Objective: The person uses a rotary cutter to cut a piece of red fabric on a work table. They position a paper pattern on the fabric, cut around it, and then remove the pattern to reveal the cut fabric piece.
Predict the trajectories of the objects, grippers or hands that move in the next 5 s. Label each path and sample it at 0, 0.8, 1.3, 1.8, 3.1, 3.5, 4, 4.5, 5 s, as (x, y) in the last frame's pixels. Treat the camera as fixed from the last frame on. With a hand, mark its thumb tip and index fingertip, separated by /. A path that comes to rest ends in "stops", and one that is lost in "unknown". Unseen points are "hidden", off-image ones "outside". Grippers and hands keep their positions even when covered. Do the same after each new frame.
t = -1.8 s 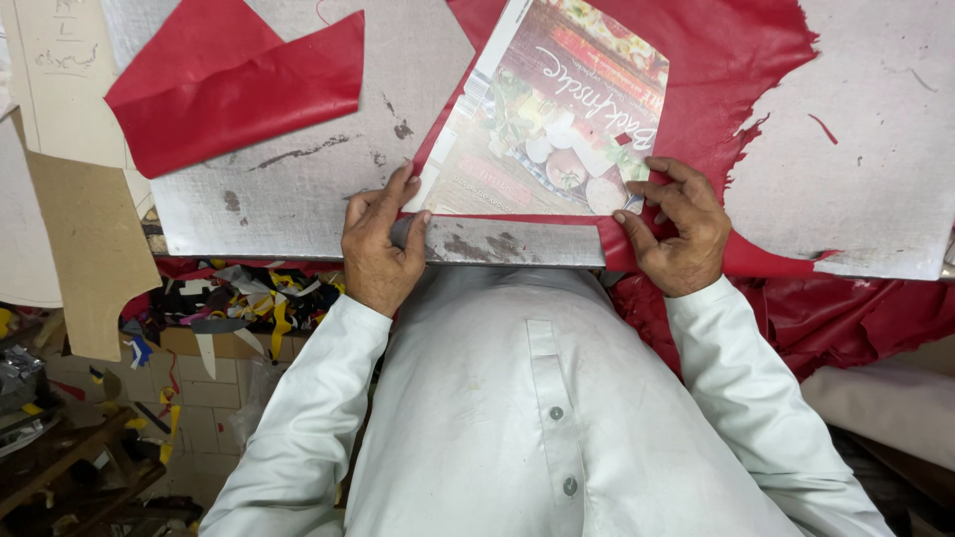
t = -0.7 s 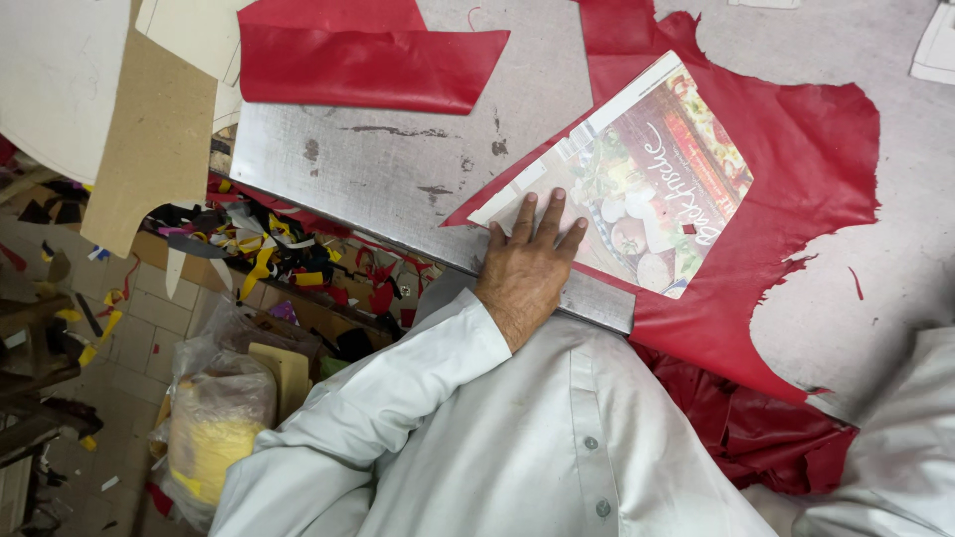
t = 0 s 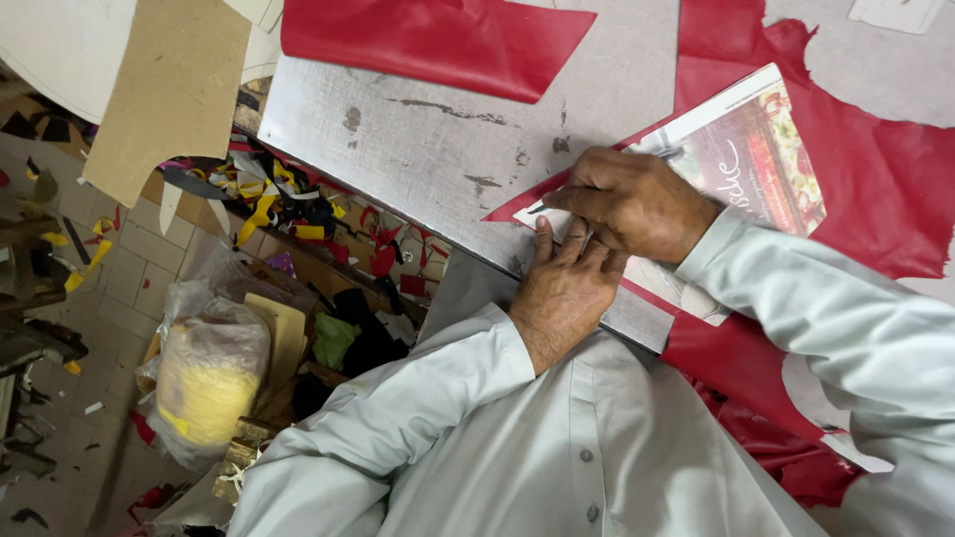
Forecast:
printed cardboard pattern: (704, 186) (675, 220) (684, 202) (685, 217) (697, 201) (689, 183) (691, 181) (701, 179) (700, 197)
teal cutting knife: (543, 206) (697, 117) outside (782, 92) (840, 269) (806, 229) (795, 228) (730, 309) (704, 358)
left hand: (604, 277)/(613, 235) (593, 272)/(618, 233) (584, 274)/(617, 236) (681, 214)/(739, 91) (671, 234)/(722, 85) (674, 270)/(775, 201) (676, 292)/(798, 198) (679, 291)/(799, 198) (644, 261)/(755, 205)
right hand: (585, 223)/(549, 196) (622, 182)/(595, 158) (797, 75)/(771, 50) (774, 84)/(790, 63) (826, 245)/(825, 236) (787, 240)/(823, 218) (792, 217)/(813, 204) (723, 302)/(749, 285) (701, 357)/(716, 336)

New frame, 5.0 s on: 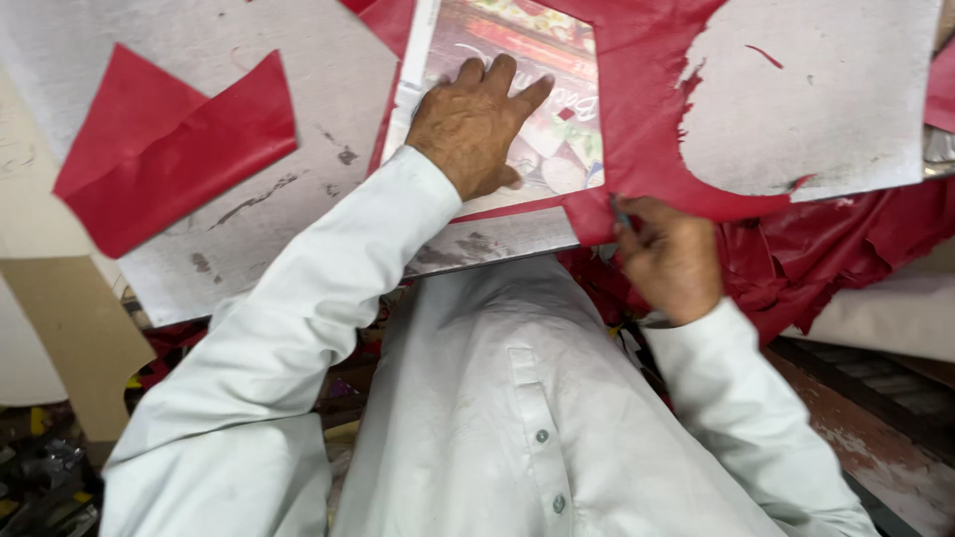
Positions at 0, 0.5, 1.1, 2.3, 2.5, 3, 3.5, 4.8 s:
printed cardboard pattern: (504, 104) (513, 108) (515, 109) (498, 112) (499, 109) (491, 120) (495, 106) (490, 108)
teal cutting knife: (624, 222) (442, 232) (418, 233) (692, 179) (667, 176) (454, 10) outside outside
left hand: (512, 186)/(549, 76) (385, 214)/(440, 133) (380, 219)/(457, 132) (380, 176)/(442, 146) (378, 198)/(420, 155) (420, 231)/(401, 202) (423, 228)/(405, 202) (419, 227)/(398, 193)
right hand: (620, 224)/(618, 198) (441, 237)/(401, 226) (427, 247)/(386, 224) (674, 201)/(639, 175) (680, 189)/(654, 169) (446, 74)/(442, 69) (405, 71)/(399, 52) (387, 39)/(391, 14)

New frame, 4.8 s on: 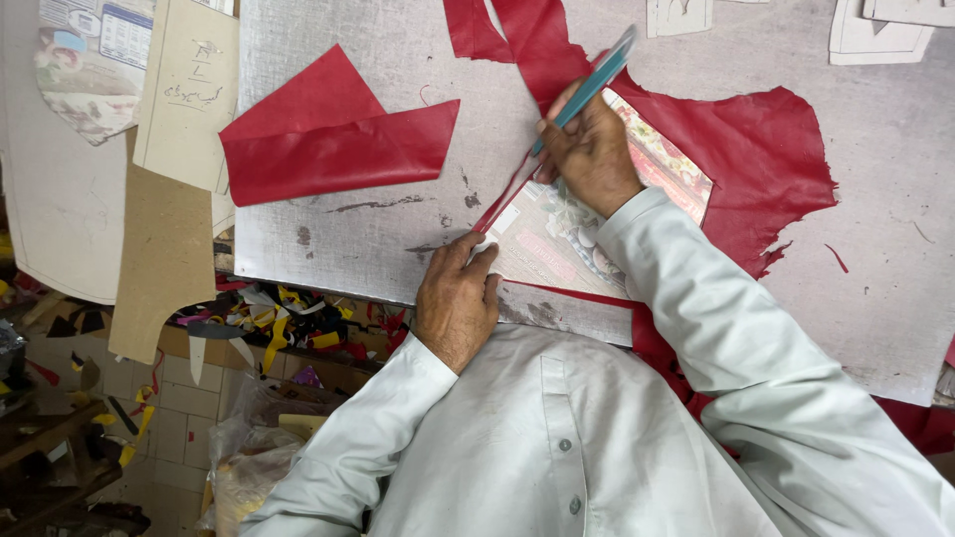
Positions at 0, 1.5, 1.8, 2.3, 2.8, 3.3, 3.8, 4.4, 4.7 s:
printed cardboard pattern: (597, 209) (595, 208) (583, 231) (659, 278) (639, 242) outside hidden hidden hidden
teal cutting knife: (585, 92) (650, 105) stops
cut red leather panel: hidden hidden hidden (570, 179) (570, 179) (570, 179) (575, 239) (722, 231) (651, 203)
left hand: (495, 280)/(490, 245) (561, 233)/(527, 166) (533, 182)/(535, 185) (548, 242)/(529, 202) (518, 282)/(532, 224) (3, 64)/outside (638, 164)/(660, 106) (498, 161)/(491, 106) (408, 175)/(349, 86)
right hand: (539, 126)/(552, 110) (584, 267)/(652, 186) (619, 242)/(673, 168) (741, 207)/(721, 187) (750, 195)/(753, 151) (656, 208)/(690, 163) (635, 232)/(648, 205) (780, 242)/(786, 195) (714, 209)/(734, 168)

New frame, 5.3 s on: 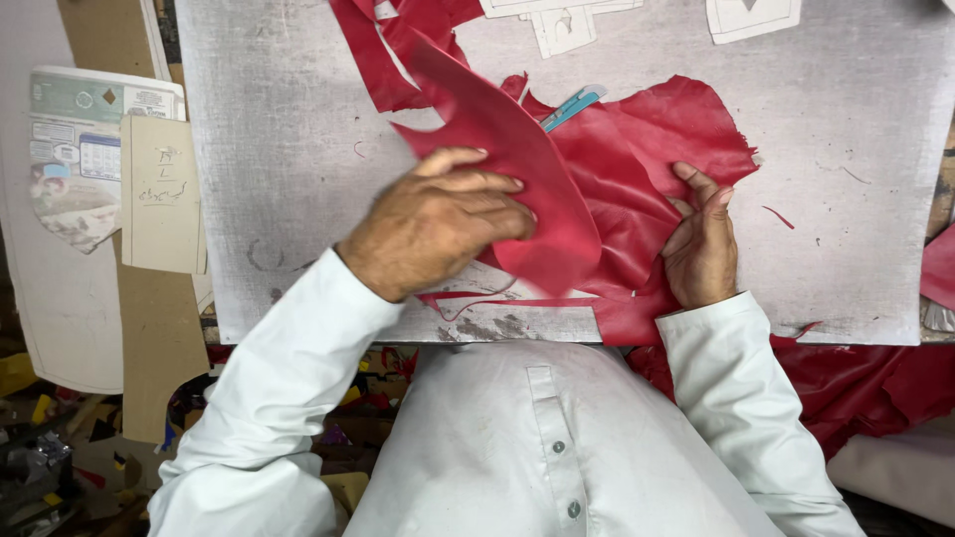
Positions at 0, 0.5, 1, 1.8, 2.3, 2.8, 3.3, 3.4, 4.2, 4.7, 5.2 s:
teal cutting knife: (567, 110) (567, 110) (567, 110) (567, 110) (567, 110) (567, 110) (567, 110) (567, 110) (567, 110) (567, 110) (542, 127)
cut red leather panel: (515, 172) (564, 217) (572, 202) (630, 233) (606, 202) (571, 211) (569, 205) (577, 202) (628, 284) (436, 61) outside
cut red leather panel: (619, 201) (630, 210) (560, 211) (535, 215) (579, 216) (560, 204) (569, 198) (575, 197) (627, 284) (372, 12) outside
left hand: (495, 234)/(511, 234) (465, 261)/(471, 273) (450, 175)/(465, 172) (526, 242)/(497, 182) (518, 234)/(510, 212) (473, 219)/(460, 195) (491, 224)/(467, 193) (527, 184)/(514, 145) (581, 287)/(617, 166) (423, 40)/(422, 1) outside
right hand: (732, 193)/(676, 169) (646, 205)/(677, 168) (628, 198)/(646, 170) (708, 277)/(696, 273) (712, 195)/(707, 180) (673, 196)/(670, 187) (650, 196)/(669, 178) (634, 202)/(665, 176) (703, 272)/(682, 244) (521, 188)/(498, 162) (538, 178)/(506, 156)

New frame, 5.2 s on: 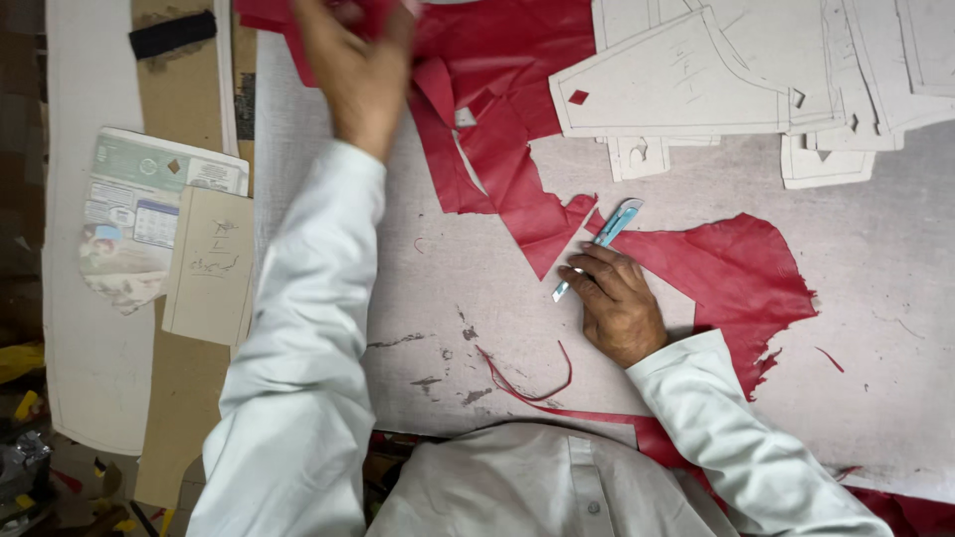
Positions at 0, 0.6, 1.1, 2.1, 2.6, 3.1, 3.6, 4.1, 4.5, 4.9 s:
teal cutting knife: (601, 243) (646, 304) (647, 417) outside (851, 358) (773, 335) (906, 418) (869, 363) (911, 352) (911, 352)
large ragged red leather hide: (742, 283) (741, 301) (747, 321) (690, 350) (597, 268) (570, 239) (633, 273) (640, 305) (636, 293) (621, 298)
cut red leather panel: (313, 22) hidden hidden hidden hidden hidden hidden outside stops
left hand: (463, 55)/(424, 18) (534, 232)/(516, 230) (559, 300)/(560, 298) (643, 285)/(640, 281) (250, 223)/(201, 207) (485, 306)/(467, 294) (525, 349)/(526, 301) (549, 356)/(543, 317) (537, 353)/(510, 295) (534, 364)/(489, 300)
right hand: (591, 291)/(564, 271) (630, 310)/(641, 302) (596, 432)/(645, 367) outside (811, 344)/(838, 331) (728, 332)/(754, 351) (837, 378)/(846, 364) (821, 359)/(860, 337) (617, 422)/(625, 314) (639, 280)/(712, 189)

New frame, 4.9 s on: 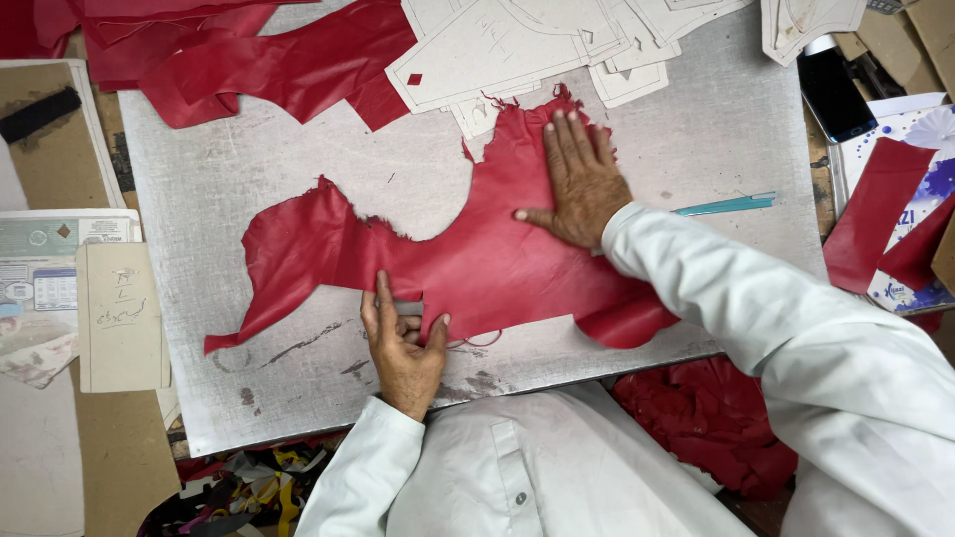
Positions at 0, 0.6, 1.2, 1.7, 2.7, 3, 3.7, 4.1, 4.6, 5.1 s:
large ragged red leather hide: (500, 239) (512, 228) (517, 235) (528, 232) (524, 250) (516, 237) (508, 248) stops
white paper pattern piece: hidden hidden hidden hidden hidden outside outside outside (653, 16) (653, 16)
left hand: (444, 319)/(380, 267) (546, 294)/(516, 228) (614, 342)/(557, 236) (582, 345)/(534, 242) (575, 409)/(601, 317) (583, 389)/(581, 283) (454, 347)/(441, 312) (417, 350)/(415, 324) (364, 368)/(382, 346) (408, 368)/(425, 356)
right hand: (513, 220)/(544, 130) (593, 361)/(626, 289) (650, 384)/(655, 376) (675, 387)/(673, 373) (662, 459)/(661, 471) (675, 468)/(694, 475) (642, 41)/outside (691, 19)/outside (616, 83)/(698, 28) (758, 32)/(806, 3)

